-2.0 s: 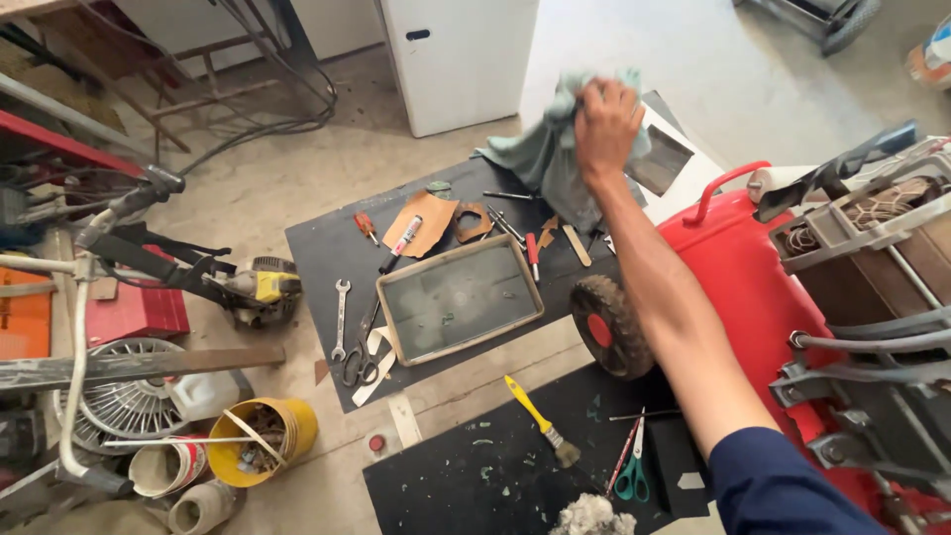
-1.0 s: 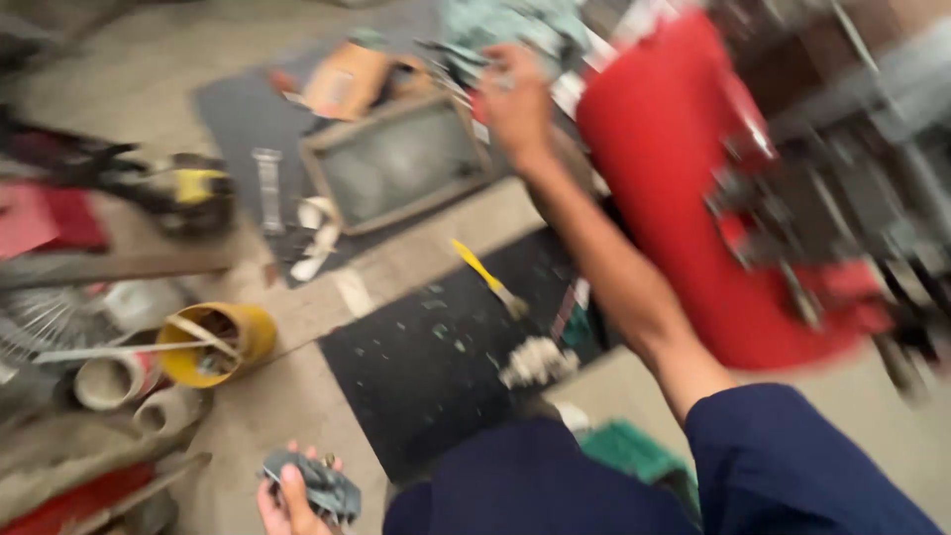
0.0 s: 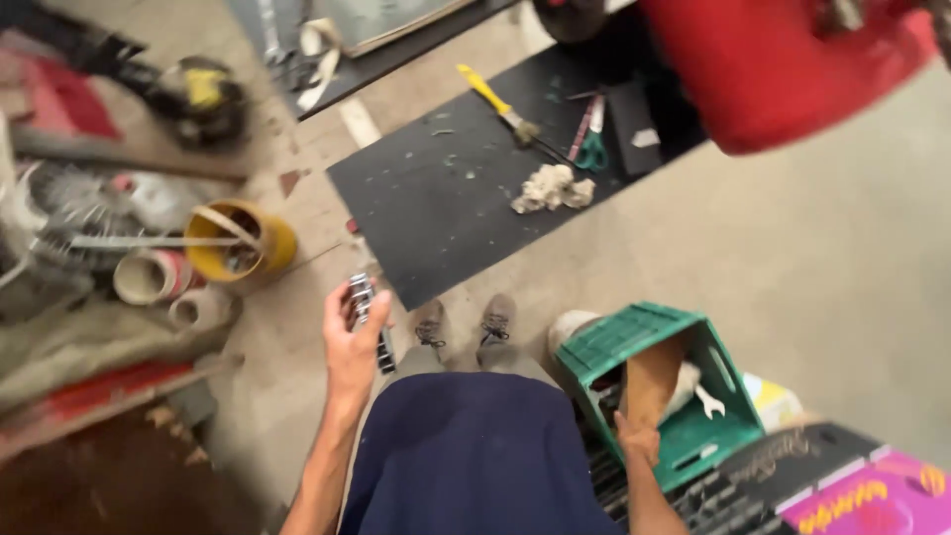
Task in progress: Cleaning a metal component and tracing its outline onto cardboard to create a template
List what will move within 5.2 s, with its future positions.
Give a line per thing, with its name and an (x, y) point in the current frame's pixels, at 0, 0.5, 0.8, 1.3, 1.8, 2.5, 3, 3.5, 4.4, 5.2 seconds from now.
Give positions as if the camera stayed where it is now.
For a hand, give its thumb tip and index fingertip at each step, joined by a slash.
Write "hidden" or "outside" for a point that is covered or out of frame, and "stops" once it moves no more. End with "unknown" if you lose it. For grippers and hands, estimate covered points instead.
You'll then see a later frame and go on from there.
finned metal cylinder head: (371, 320) (365, 348) (307, 345) (226, 326) (286, 292) (254, 322) (234, 309) (239, 294) (236, 301) (245, 296)
brown cardboard sheet: (651, 382) (718, 400) (465, 236) (430, 218) (413, 212) (415, 184) (423, 235) (413, 229) (408, 237) (422, 246)
left hand: (383, 300)/(360, 283) (362, 315)/(339, 312) (292, 319)/(274, 317) (209, 297)/(199, 301) (286, 266)/(271, 257) (238, 292)/(230, 290) (214, 279)/(208, 279) (231, 263)/(222, 259) (228, 268)/(219, 262) (237, 261)/(229, 255)
right hand: (622, 411)/(652, 423) (790, 425)/(764, 401) (645, 338)/(587, 320) (483, 318)/(477, 286) (459, 219)/(463, 198) (474, 193)/(474, 177) (419, 278)/(431, 277) (510, 254)/(511, 244) (500, 240)/(503, 228) (520, 265)/(531, 266)

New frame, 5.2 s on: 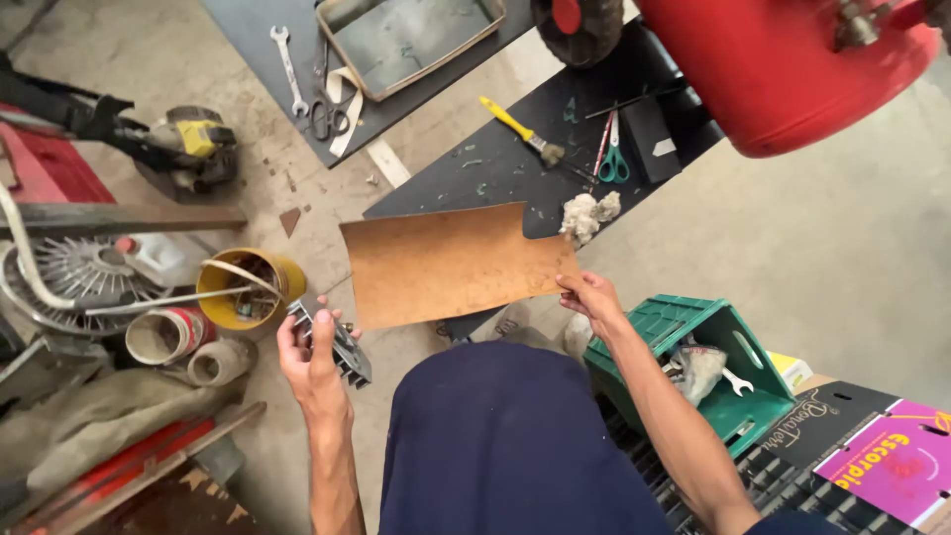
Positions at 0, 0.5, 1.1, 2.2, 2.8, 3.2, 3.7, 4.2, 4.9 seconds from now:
finned metal cylinder head: (331, 345) (349, 334) (340, 344) (450, 160) outside outside (499, 125) (529, 107) (521, 107)
brown cardboard sheet: (453, 266) (449, 256) (450, 246) (461, 248) stops
yellow-handled paintbrush: (522, 131) (522, 131) (522, 131) (522, 131) (522, 131) (522, 131) (518, 112) (614, 42) outside
left hand: (324, 313)/(306, 306) (348, 308)/(328, 299) (338, 315)/(317, 306) (493, 144)/(421, 122) outside outside (524, 136)/(488, 85) (544, 131)/(527, 74) (518, 142)/(489, 104)
right hand: (558, 274)/(566, 273) (568, 239)/(564, 239) (567, 216)/(574, 197) (553, 199)/(545, 188) (618, 186)/(606, 191) (621, 174)/(611, 178) (530, 126)/(535, 107) (601, 65)/(609, 51) outside

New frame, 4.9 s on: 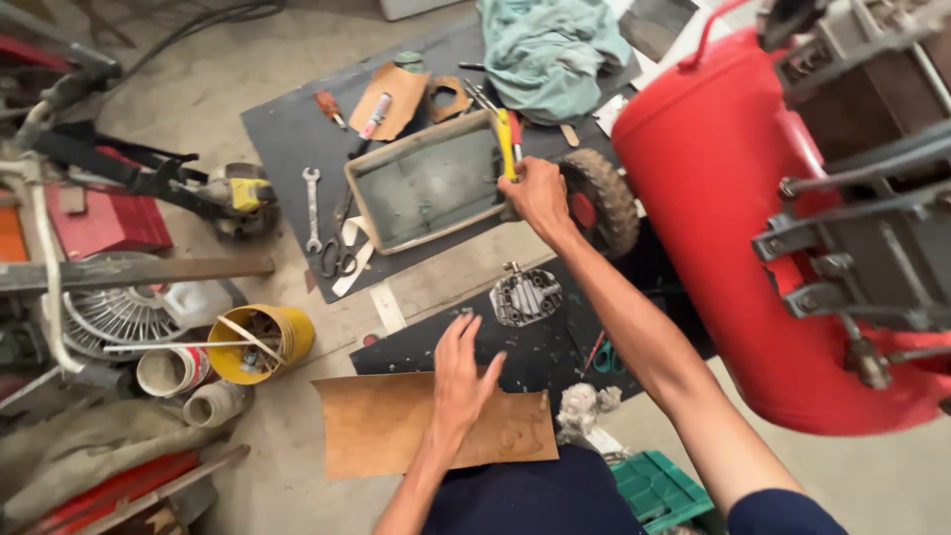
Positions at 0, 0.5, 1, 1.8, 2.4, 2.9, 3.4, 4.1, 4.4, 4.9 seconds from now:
light teal cloth: (550, 52) (550, 52) (550, 52) (550, 52) outside outside outside (482, 475) (460, 445) (449, 464)
left hand: (501, 357)/(478, 319) (415, 419)/(391, 397) (443, 396)/(428, 368) (544, 185)/(527, 140) outside unknown
right hand: (501, 182)/(515, 175) (491, 171)/(525, 167) (585, 354)/(589, 349) unknown

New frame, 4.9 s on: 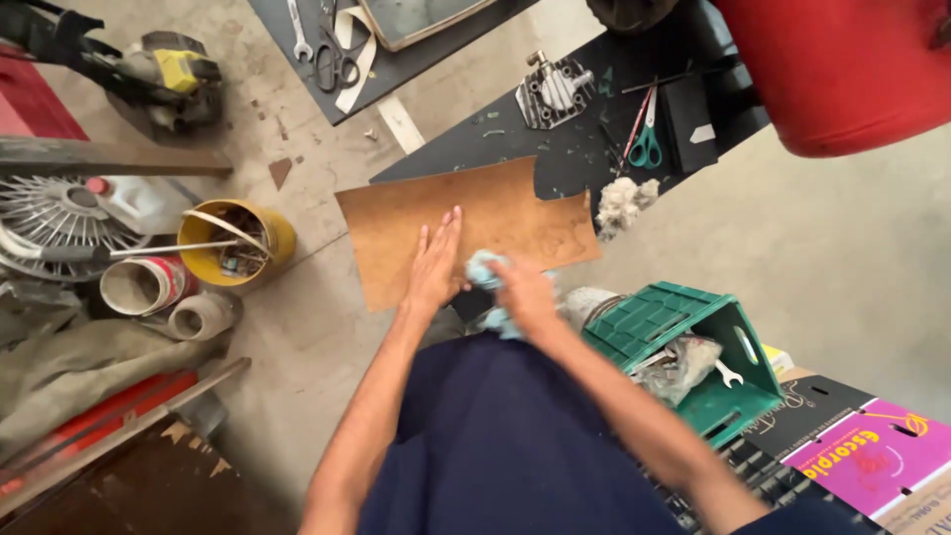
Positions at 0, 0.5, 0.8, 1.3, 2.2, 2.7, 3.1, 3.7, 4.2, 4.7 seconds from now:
light teal cloth: (496, 288) (561, 286) (520, 295) (558, 274) (561, 294) (546, 278) (554, 280) (685, 338) (648, 116) outside
left hand: (464, 289)/(461, 211) (465, 294)/(462, 213) (460, 292)/(459, 210) (462, 297)/(459, 213) (464, 297)/(460, 213) (505, 242)/(515, 175) (515, 234)/(522, 170) (624, 353)/(656, 305) (643, 162)/(634, 92) (423, 199)/(416, 183)
right hand: (513, 286)/(499, 262) (573, 273)/(572, 253) (530, 279)/(530, 250) (570, 242)/(580, 220) (519, 284)/(527, 257) (557, 258)/(565, 241) (560, 260)/(573, 244) (735, 329)/(758, 314) (631, 134)/outside unknown

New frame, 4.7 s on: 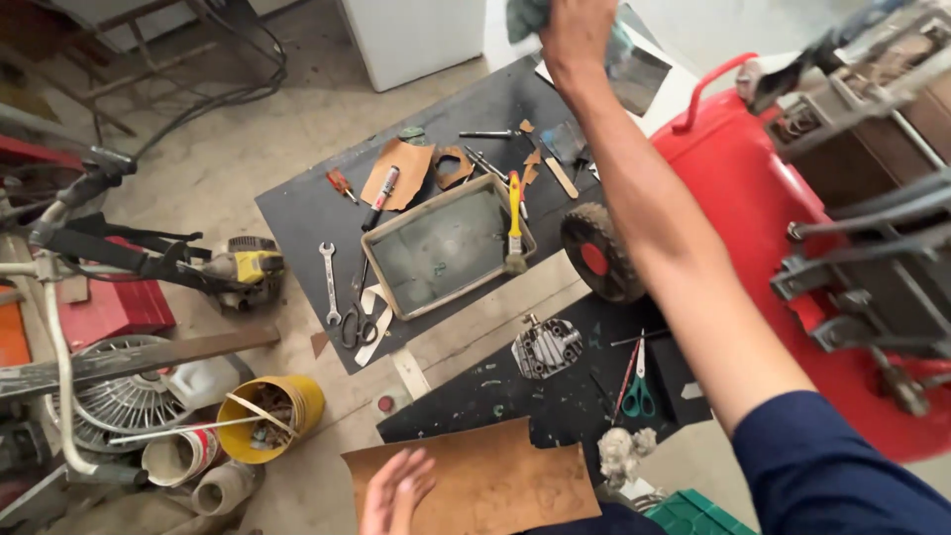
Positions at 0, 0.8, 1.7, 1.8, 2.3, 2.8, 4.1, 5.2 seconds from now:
light teal cloth: (563, 313) (553, 140) stops
finned metal cylinder head: (547, 348) (540, 348) (493, 457) (493, 442) (498, 436) (488, 438) (482, 437) (491, 477)
brown cardboard sheet: (473, 483) (473, 483) (484, 515) (485, 511) (492, 497) stops
left hand: (406, 482)/(404, 456) (398, 475)/(393, 454) (434, 470)/(432, 467) (435, 469)/(435, 470) (487, 478)/(464, 439) (494, 476)/(460, 433) (495, 474)/(459, 425) (440, 462)/(502, 497)

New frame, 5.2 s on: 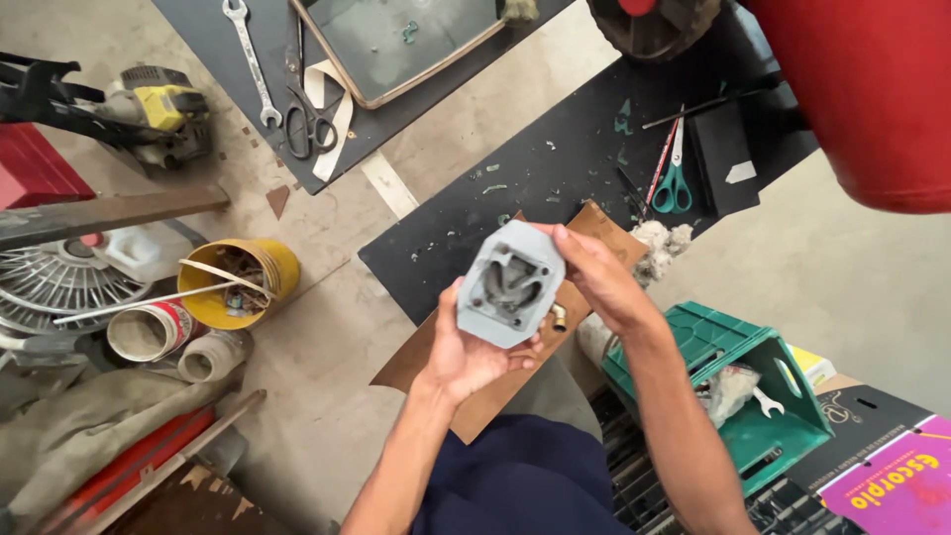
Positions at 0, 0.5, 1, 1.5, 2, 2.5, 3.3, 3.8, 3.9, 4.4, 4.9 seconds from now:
finned metal cylinder head: (511, 282) (542, 179) (547, 169) stops
yellow-handled paintbrush: (519, 9) (519, 9) (519, 9) outside outside outside outside outside outside outside outside
left hand: (446, 271)/(528, 302) (489, 275)/(491, 257) (477, 270)/(480, 251) (460, 287)/(456, 267) (442, 288)/(439, 270) (429, 296)/(424, 278) (412, 309)/(405, 291) (409, 316)/(402, 299) (405, 316)/(398, 299) (414, 291)/(408, 274) (509, 172)/(500, 171)
right hand: (560, 231)/(524, 227) (586, 163)/(582, 153) (590, 139)/(597, 127) outside outside outside outside outside outside outside outside

